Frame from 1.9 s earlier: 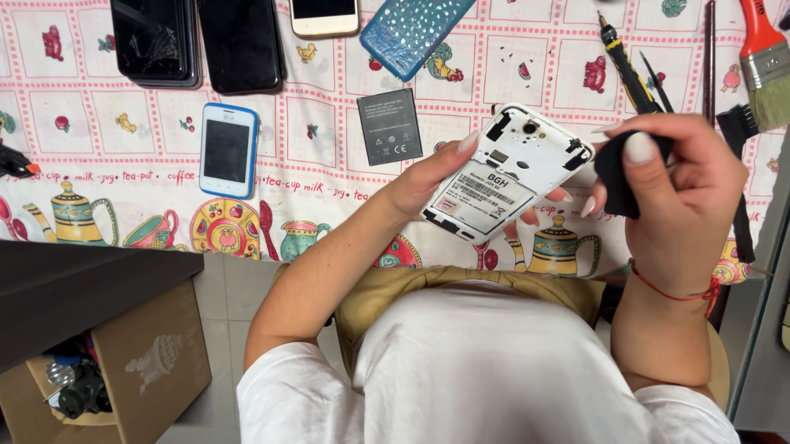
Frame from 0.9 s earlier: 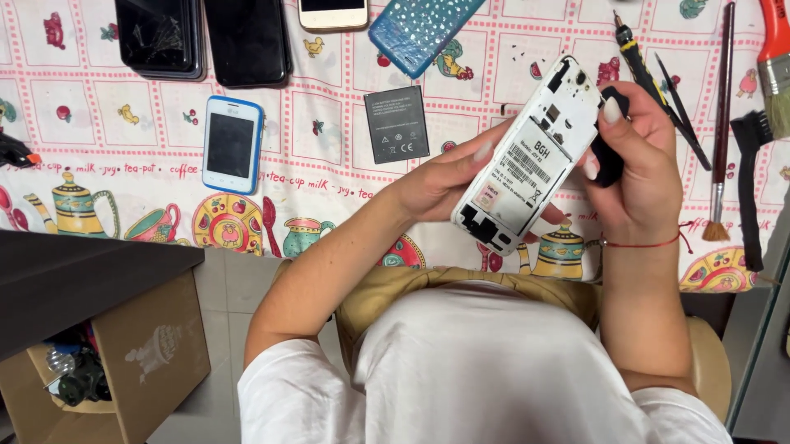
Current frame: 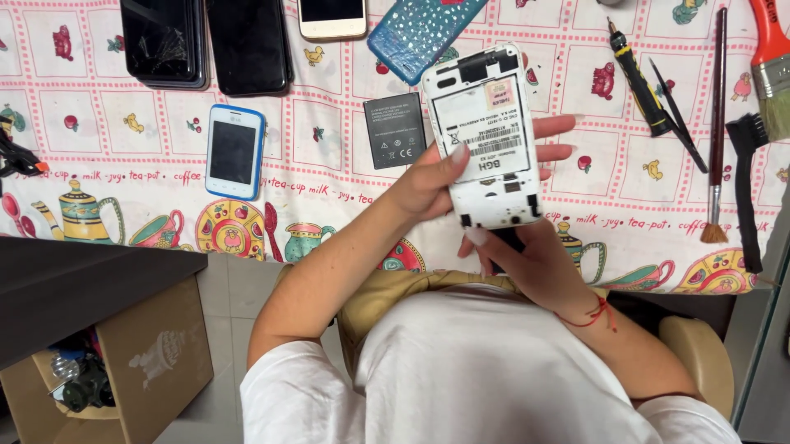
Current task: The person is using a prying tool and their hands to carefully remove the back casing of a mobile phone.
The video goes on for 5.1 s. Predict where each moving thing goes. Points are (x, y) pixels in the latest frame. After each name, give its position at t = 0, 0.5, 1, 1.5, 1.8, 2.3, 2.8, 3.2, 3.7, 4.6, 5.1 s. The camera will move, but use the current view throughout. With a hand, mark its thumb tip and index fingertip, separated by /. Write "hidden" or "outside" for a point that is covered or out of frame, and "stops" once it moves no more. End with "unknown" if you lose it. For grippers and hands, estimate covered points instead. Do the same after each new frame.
white BGH phone with exposed back: (484, 138) (495, 167) (502, 177) (502, 179) (503, 179) (500, 180) (496, 184) (489, 187) (489, 185) (495, 172) (498, 168)
black prying tool: (504, 247) (632, 175) (616, 158) (615, 161) (615, 162) (614, 166) (607, 178) (595, 178) (594, 172) stops
left hand: (467, 158)/(544, 117) (432, 122)/(545, 159) (453, 131)/(559, 155) (460, 135)/(557, 168) (459, 135)/(558, 160) (458, 133)/(529, 158) (456, 127)/(521, 144) (455, 120)/(513, 127) (453, 122)/(516, 133) (452, 113)/(554, 168) (448, 113)/(557, 152)
right hand: (475, 235)/(467, 257) (630, 145)/(625, 148) (602, 130)/(595, 127) (605, 133)/(597, 131) (604, 134)/(597, 134) (602, 137)/(595, 135) (599, 145)/(584, 146) (592, 140)/(573, 144) (593, 130)/(578, 136) (605, 130)/(586, 126) (605, 144)/(603, 150)

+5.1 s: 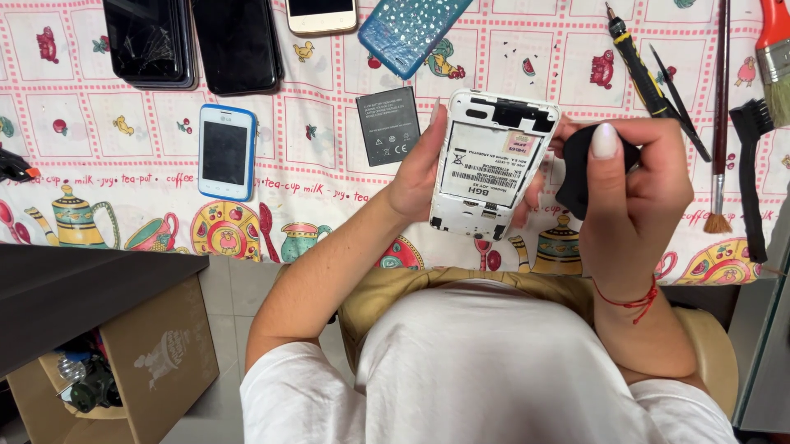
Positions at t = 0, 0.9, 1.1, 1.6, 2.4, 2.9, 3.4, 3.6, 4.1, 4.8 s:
black prying tool: (585, 169) (567, 160) (568, 159) (567, 158) (570, 152) (569, 152) (569, 150) (571, 152) (572, 154) (611, 144)
left hand: (438, 109)/(552, 146) (447, 122)/(543, 159) (452, 134)/(547, 160) (451, 129)/(546, 148) (468, 151)/(545, 164) (472, 157)/(540, 177) (463, 141)/(541, 165) (459, 136)/(542, 161) (455, 119)/(545, 155) (437, 95)/(535, 139)
right hand: (600, 138)/(598, 144) (573, 126)/(587, 149) (574, 123)/(586, 148) (577, 122)/(590, 145) (580, 113)/(582, 133) (574, 111)/(579, 136) (567, 111)/(576, 139) (571, 110)/(579, 134) (565, 112)/(575, 135) (648, 115)/(613, 111)

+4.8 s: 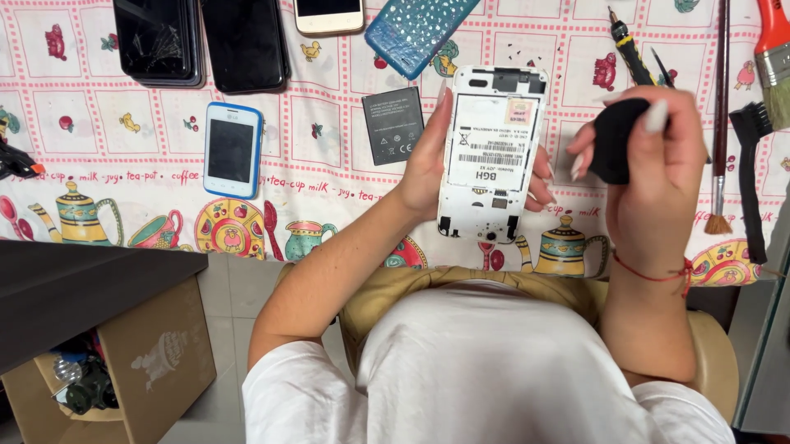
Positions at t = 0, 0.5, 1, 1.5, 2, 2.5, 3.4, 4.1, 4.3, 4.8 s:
white BGH phone with exposed back: (491, 153) (486, 109) (474, 97) (468, 96) (462, 94) (459, 92) (475, 100) (482, 104) (482, 103) (491, 103)
black prying tool: (616, 141) (612, 178) (587, 193) (587, 210) (576, 222) (568, 211) (577, 220) (581, 229) stops
left hand: (444, 92)/(541, 136) (410, 60)/(550, 86) (390, 50)/(548, 80) (381, 50)/(547, 82) (374, 54)/(538, 73) (370, 68)/(530, 74) (395, 64)/(539, 74) (404, 62)/(543, 81) (403, 62)/(548, 84) (418, 49)/(540, 63)
right hand: (654, 111)/(618, 108) (654, 178)/(594, 113) (577, 176)/(591, 165) (585, 174)/(594, 168) (581, 181)/(557, 214) (575, 170)/(560, 198) (577, 188)/(554, 175) (580, 191)/(555, 180) (580, 189)/(555, 180) (581, 188)/(559, 187)

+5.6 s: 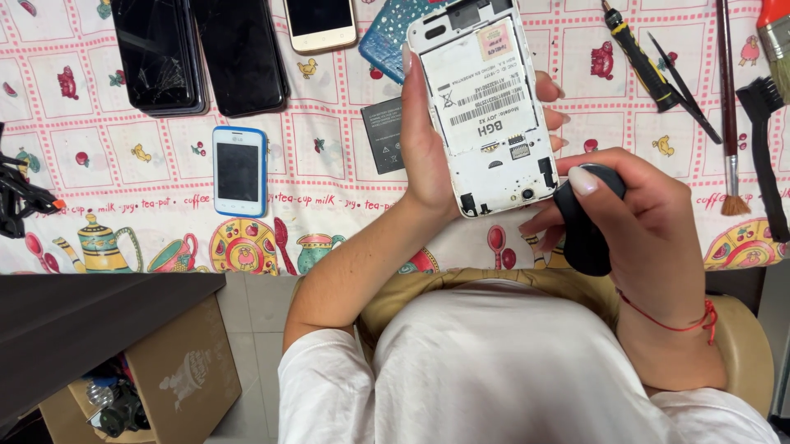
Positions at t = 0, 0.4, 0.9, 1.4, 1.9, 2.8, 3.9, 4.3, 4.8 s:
white BGH phone with exposed back: (484, 105) (474, 103) (470, 102) (479, 104) (468, 102) (464, 105) (474, 102) stops
black prying tool: (586, 220) (582, 217) (573, 219) (582, 221) (570, 214) (567, 215) (567, 208) stops
left hand: (406, 58)/(547, 88) (396, 69)/(533, 75) (394, 74)/(531, 78) (403, 62)/(527, 69) (386, 76)/(514, 76) (382, 102)/(509, 69) (391, 73)/(509, 51) (398, 65)/(519, 53) (399, 64)/(521, 58)
right hand: (581, 180)/(559, 178) (571, 176)/(556, 178) (569, 173)/(555, 185) (574, 180)/(552, 173) (571, 166)/(549, 166) (571, 177)/(550, 164) (575, 166)/(555, 157) (586, 160)/(559, 154) (580, 162)/(553, 151)

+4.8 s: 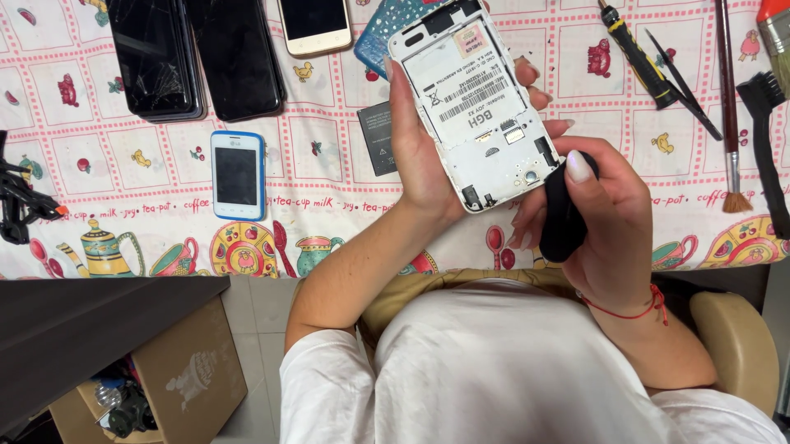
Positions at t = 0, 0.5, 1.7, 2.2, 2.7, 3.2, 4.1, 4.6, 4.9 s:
white BGH phone with exposed back: (473, 101) (458, 99) (451, 141) (440, 146) (432, 133) (432, 117) (443, 111) (460, 102) (462, 101)
black prying tool: (564, 208) (542, 216) (525, 219) (518, 218) (524, 212) (528, 214) (520, 218) (528, 220) (526, 221)
left hand: (391, 68)/(514, 60) (375, 85)/(492, 51) (386, 222)/(443, 65) (380, 222)/(427, 67) (359, 193)/(413, 55) (353, 153)/(436, 76) (360, 110)/(472, 64) (373, 78)/(502, 62) (378, 73)/(496, 53)
right hand: (575, 163)/(548, 152) (555, 172)/(528, 181) (531, 171)/(514, 193) (531, 168)/(514, 183) (534, 163)/(518, 186) (535, 168)/(524, 196) (543, 175)/(530, 204) (547, 177)/(530, 201) (545, 178)/(520, 189)

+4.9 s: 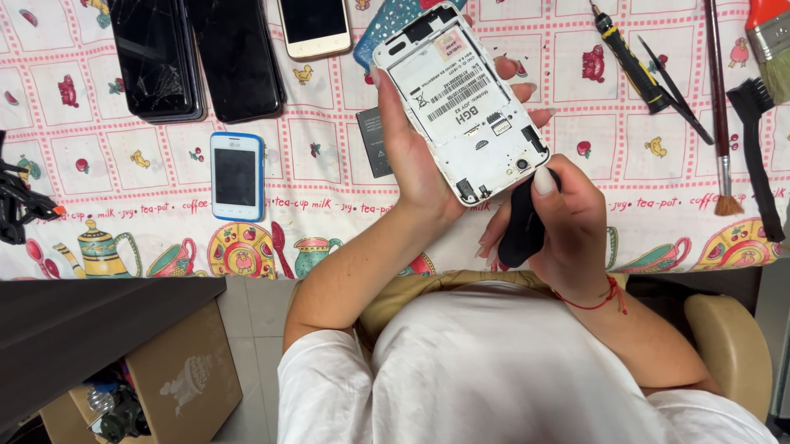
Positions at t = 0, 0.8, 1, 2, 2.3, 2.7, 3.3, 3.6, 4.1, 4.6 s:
white BGH phone with exposed back: (460, 102) (457, 104) (445, 103) (420, 111) (408, 111) (403, 119) (390, 149) (368, 118) (395, 106) (408, 106)
black prying tool: (523, 220) (522, 228) (506, 242) (496, 248) (496, 247) (490, 246) (484, 239) (477, 235) stops
left hand: (378, 74)/(493, 55) (370, 77)/(465, 35) (359, 93)/(443, 26) (335, 126)/(404, 28) (328, 144)/(390, 28) (326, 155)/(382, 34) (318, 224)/(340, 62) (285, 164)/(323, 34) (307, 106)/(389, 29) (319, 97)/(409, 33)
right hand: (542, 177)/(517, 189) (525, 199)/(510, 199) (511, 204)/(492, 229) (500, 208)/(488, 234) (500, 205)/(489, 233) (499, 203)/(489, 226) (495, 199)/(480, 244) (484, 192)/(470, 215) (487, 183)/(465, 205) (491, 183)/(468, 207)

